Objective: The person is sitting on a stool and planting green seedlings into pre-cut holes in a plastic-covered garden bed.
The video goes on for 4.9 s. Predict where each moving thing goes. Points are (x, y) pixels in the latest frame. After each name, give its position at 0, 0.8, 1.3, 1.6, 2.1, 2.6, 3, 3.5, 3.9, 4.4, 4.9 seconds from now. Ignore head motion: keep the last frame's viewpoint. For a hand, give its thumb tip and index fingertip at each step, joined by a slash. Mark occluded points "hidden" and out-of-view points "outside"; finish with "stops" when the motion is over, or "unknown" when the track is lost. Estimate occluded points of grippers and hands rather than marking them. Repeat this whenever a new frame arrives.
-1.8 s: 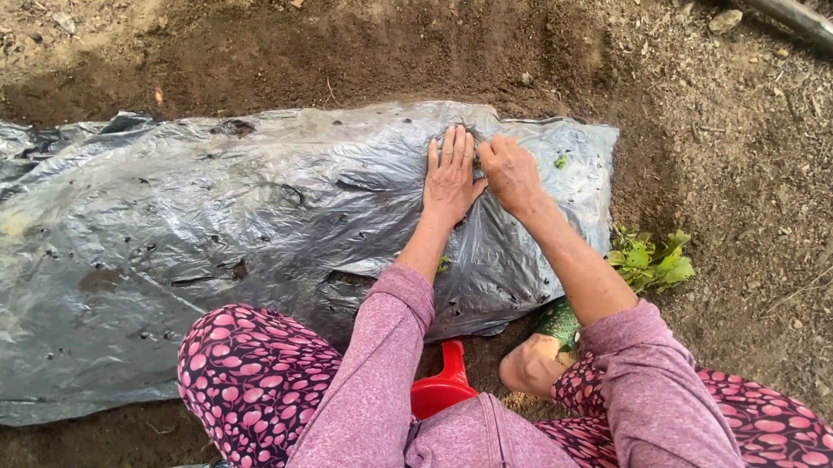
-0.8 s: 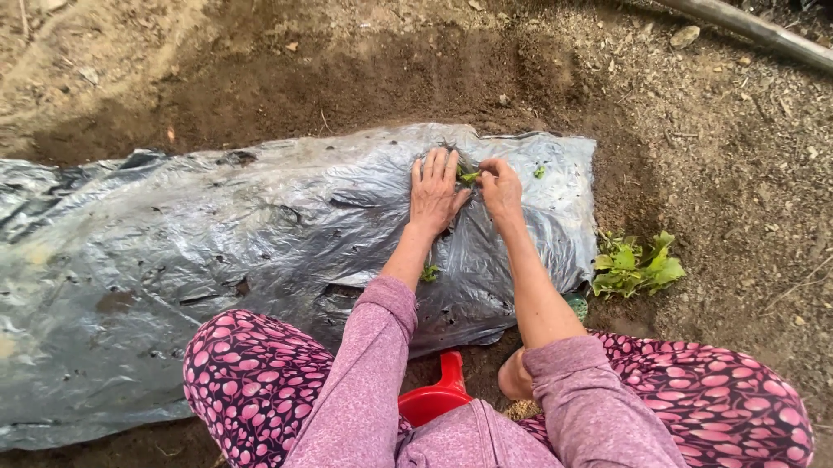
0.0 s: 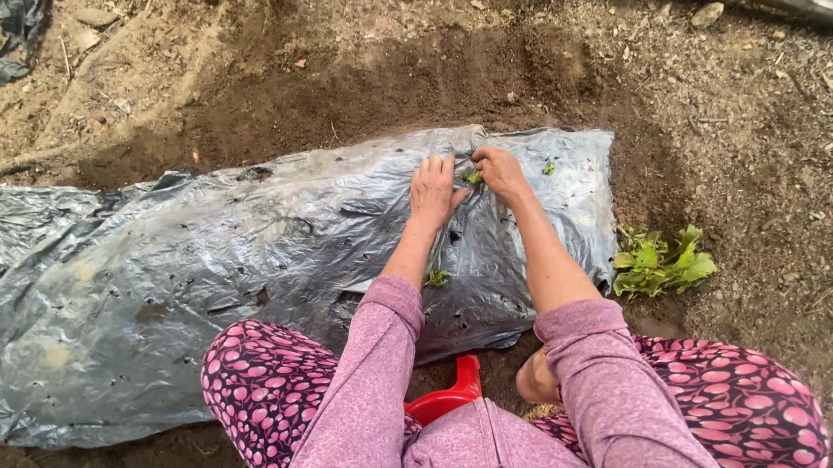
small green seedling: (436, 278) (436, 278) (436, 278) (436, 278) (436, 278) (436, 278) (436, 278) (436, 278) (439, 269) (446, 276) (444, 252)
left hand: (465, 195)/(451, 160) (455, 191)/(452, 165) (450, 195)/(451, 174) (452, 199)/(454, 174) (453, 202)/(452, 178) (446, 203)/(446, 185) (405, 228)/(397, 227) (392, 269)/(392, 261) (414, 276)/(418, 259) (440, 278)/(444, 260) (440, 263)/(442, 256)
right hand: (484, 159)/(469, 157) (480, 173)/(474, 174) (484, 168)/(476, 169) (482, 170)/(474, 166) (485, 170)/(479, 175) (505, 175)/(501, 175) (480, 234)/(482, 238) (450, 272)/(445, 258) (447, 272)/(448, 265) (455, 283)/(455, 279) (467, 266)/(461, 251)

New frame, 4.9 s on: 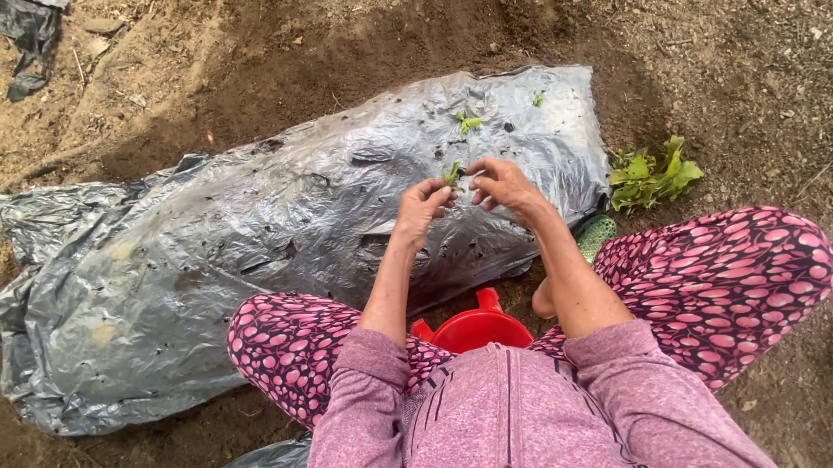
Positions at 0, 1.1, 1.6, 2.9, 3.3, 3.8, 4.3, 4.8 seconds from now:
small green seedling: (452, 177) (466, 179) (478, 179) hidden hidden hidden hidden (552, 206)
left hand: (449, 190)/(450, 185) (457, 190)/(455, 183) (469, 189)/(467, 182) (502, 201)/(500, 200) (562, 195)/(559, 188) (567, 168)/(574, 153) (565, 180)/(577, 156) (566, 173)/(575, 157)
right hand: (475, 182)/(466, 172) (468, 188)/(460, 174) (474, 187)/(473, 171) (639, 114)/(630, 115) (595, 152)/(594, 145) (593, 148)/(595, 144) (578, 200)/(572, 196) (583, 173)/(573, 167)

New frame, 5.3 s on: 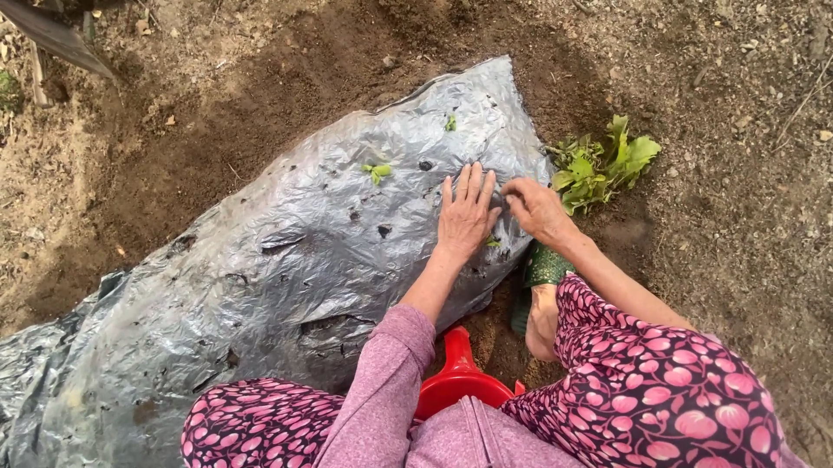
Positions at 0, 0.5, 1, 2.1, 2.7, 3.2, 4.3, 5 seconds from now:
left hand: (497, 209)/(492, 173) (499, 209)/(492, 171) (497, 210)/(492, 171) (497, 214)/(491, 173) (497, 214)/(491, 174) (497, 214)/(490, 174) (498, 213)/(491, 173) (467, 196)/(462, 171)
right hand: (511, 197)/(501, 190) (517, 190)/(508, 182) (511, 206)/(499, 196) (513, 208)/(498, 195) (511, 208)/(498, 197) (516, 211)/(495, 194) (522, 205)/(509, 190) (492, 247)/(493, 233)

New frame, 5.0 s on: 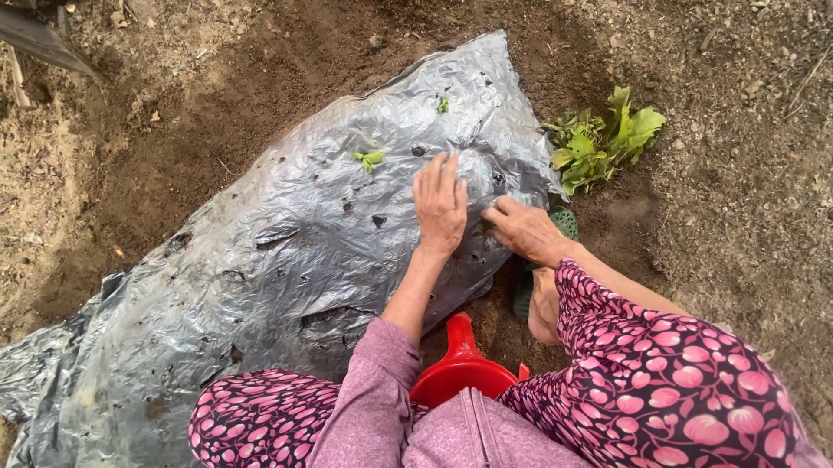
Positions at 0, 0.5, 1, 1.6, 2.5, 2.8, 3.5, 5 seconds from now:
small green seedling: (487, 226) (526, 169) hidden hidden (507, 177) stops
left hand: (461, 180)/(455, 154) (463, 198)/(460, 182) (474, 203)/(472, 190) (496, 185)/(491, 174) (493, 183)/(489, 180) (492, 182)/(490, 182) (482, 193)/(480, 183) (484, 206)/(491, 189)
right hand: (489, 231)/(490, 217) (530, 178)/(529, 171) (518, 168)/(519, 176) (508, 181)/(509, 177) (513, 165)/(500, 165) (516, 167)/(506, 167) (501, 185)/(496, 170) (504, 188)/(499, 169)

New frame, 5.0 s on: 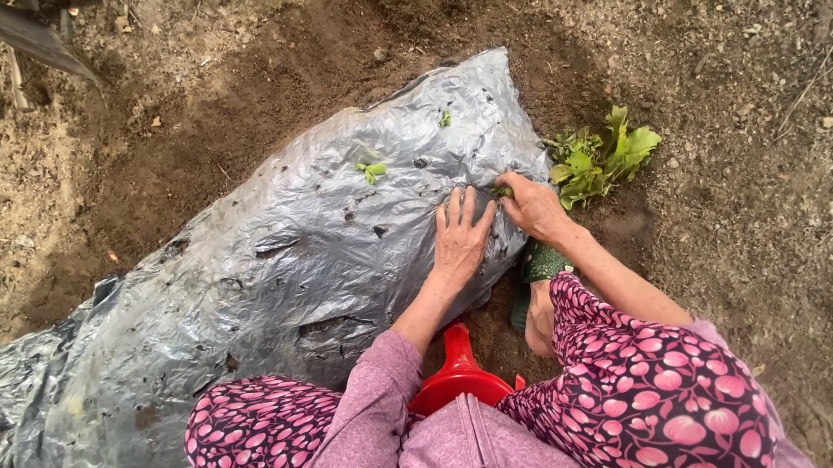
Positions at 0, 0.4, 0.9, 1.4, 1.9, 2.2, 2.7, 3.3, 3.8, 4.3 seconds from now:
large leafy seedling: (634, 148) (634, 148) (634, 148) (634, 148) (634, 148) (634, 148) (634, 148) (626, 139) (685, 126) (676, 126)
left hand: (485, 220)/(492, 204) (483, 218)/(495, 202) (480, 199)/(493, 178) (478, 201)/(483, 180) (481, 213)/(482, 187) (480, 218)/(481, 191) (446, 272)/(442, 249) (381, 281)/(377, 269) (367, 282)/(365, 269) (350, 289)/(352, 271)
right hand: (504, 202)/(500, 184) (509, 202)/(504, 182) (508, 201)/(502, 188) (511, 197)/(505, 182) (531, 178)/(524, 167) (617, 149)/(618, 134) (619, 177)/(621, 175) (617, 136)/(634, 131) (689, 135)/(687, 129) (732, 104)/(740, 75)

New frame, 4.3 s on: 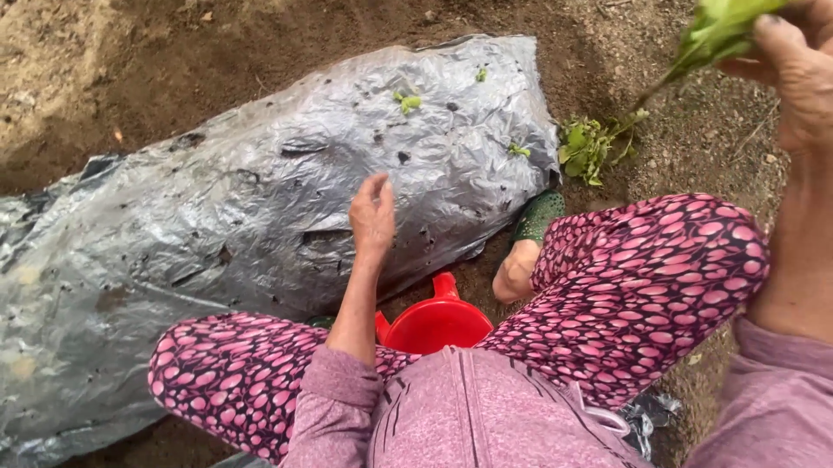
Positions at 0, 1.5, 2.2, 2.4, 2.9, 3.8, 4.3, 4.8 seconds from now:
large leafy seedling: (713, 36) (306, 176) (302, 179) (290, 182) (290, 194) stops
left hand: (386, 187)/(388, 175) (321, 208)/(317, 207) (309, 212)/(304, 212) (295, 205)/(285, 202) (393, 200)/(389, 197) (346, 160)/(325, 130) (350, 150)/(329, 122) (350, 151)/(318, 120)
right hand: (757, 18)/(764, 0) (458, 179)/(457, 179) (492, 169)/(490, 171) (502, 170)/(505, 171) (461, 189)/(458, 196) (350, 124)/(340, 123) stops

